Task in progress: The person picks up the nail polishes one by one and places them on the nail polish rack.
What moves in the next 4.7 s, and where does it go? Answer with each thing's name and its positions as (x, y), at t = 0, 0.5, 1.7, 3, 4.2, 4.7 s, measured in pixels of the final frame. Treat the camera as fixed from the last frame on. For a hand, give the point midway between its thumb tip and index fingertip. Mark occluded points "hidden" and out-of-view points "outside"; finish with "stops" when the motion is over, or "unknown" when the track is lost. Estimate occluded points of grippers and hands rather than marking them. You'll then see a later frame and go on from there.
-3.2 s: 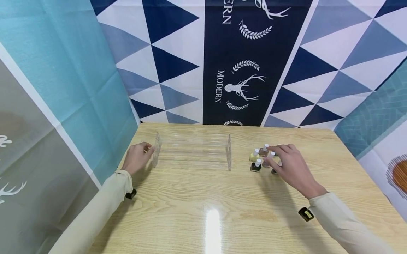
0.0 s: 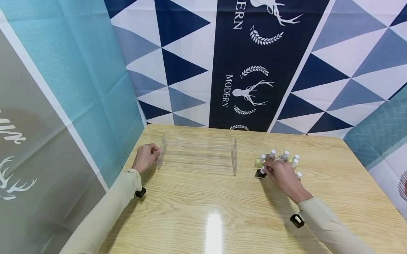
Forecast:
black nail polish bottle with white cap: (260, 174) (262, 173) (258, 168) (243, 156) (226, 149) (222, 148)
right hand: (270, 168) (271, 169) (267, 163) (252, 151) (235, 145) (230, 144)

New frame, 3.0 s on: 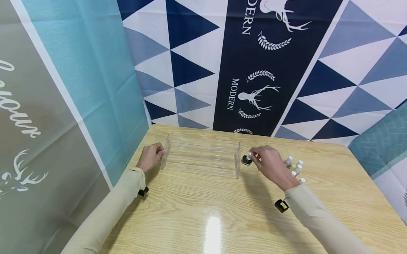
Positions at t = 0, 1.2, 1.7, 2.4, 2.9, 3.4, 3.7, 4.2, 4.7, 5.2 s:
black nail polish bottle with white cap: (247, 159) (230, 152) (226, 151) (220, 148) (213, 146) (207, 144) (203, 143) (196, 141) (190, 138) (186, 137)
right hand: (256, 155) (239, 148) (234, 146) (227, 143) (221, 141) (214, 139) (210, 138) (203, 136) (197, 133) (193, 132)

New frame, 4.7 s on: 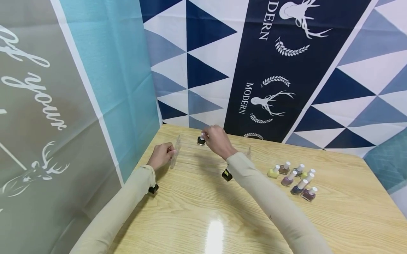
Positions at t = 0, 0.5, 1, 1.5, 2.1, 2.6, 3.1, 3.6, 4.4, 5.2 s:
black nail polish bottle with white cap: (201, 140) (197, 139) (192, 138) (186, 139) stops
right hand: (208, 135) (204, 134) (200, 135) (194, 136) (190, 136) (190, 134) (208, 132) (225, 136) (248, 147) (271, 156)

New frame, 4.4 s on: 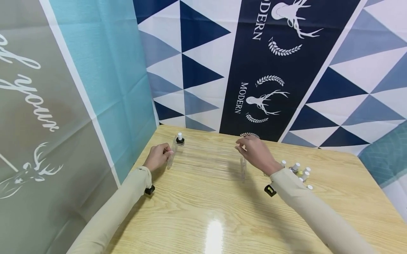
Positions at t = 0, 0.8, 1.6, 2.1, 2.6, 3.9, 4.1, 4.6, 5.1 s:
right hand: (243, 146) (266, 155) (292, 170) (305, 179) (305, 181) (306, 181) (306, 181) (304, 180) (302, 179)

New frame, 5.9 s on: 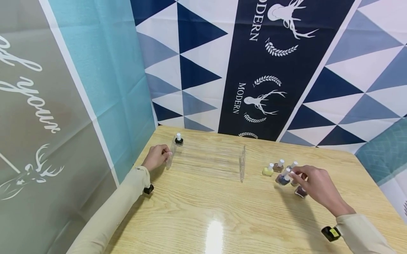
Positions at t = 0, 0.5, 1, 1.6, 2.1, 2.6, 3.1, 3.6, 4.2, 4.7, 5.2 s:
dark blue nail polish bottle with white cap: (284, 179) (281, 177) (278, 176) (272, 172) (268, 170) (265, 167) (263, 165) (259, 162) (254, 159) (249, 156) (243, 153)
right hand: (297, 175) (294, 172) (290, 170) (285, 167) (281, 165) (277, 162) (275, 160) (271, 156) (265, 153) (259, 150) (253, 147)

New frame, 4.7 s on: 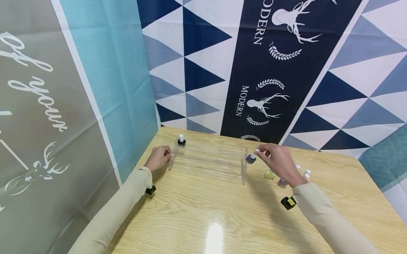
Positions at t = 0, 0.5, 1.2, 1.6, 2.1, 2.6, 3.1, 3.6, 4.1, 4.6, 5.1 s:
dark blue nail polish bottle with white cap: (251, 158) (245, 156) (238, 153) (235, 151) (231, 149) (227, 148) (224, 146) (220, 146) (217, 144) (212, 145) (211, 145)
right hand: (262, 152) (256, 150) (249, 147) (245, 145) (240, 143) (236, 142) (232, 140) (228, 139) (225, 138) (220, 139) (217, 138)

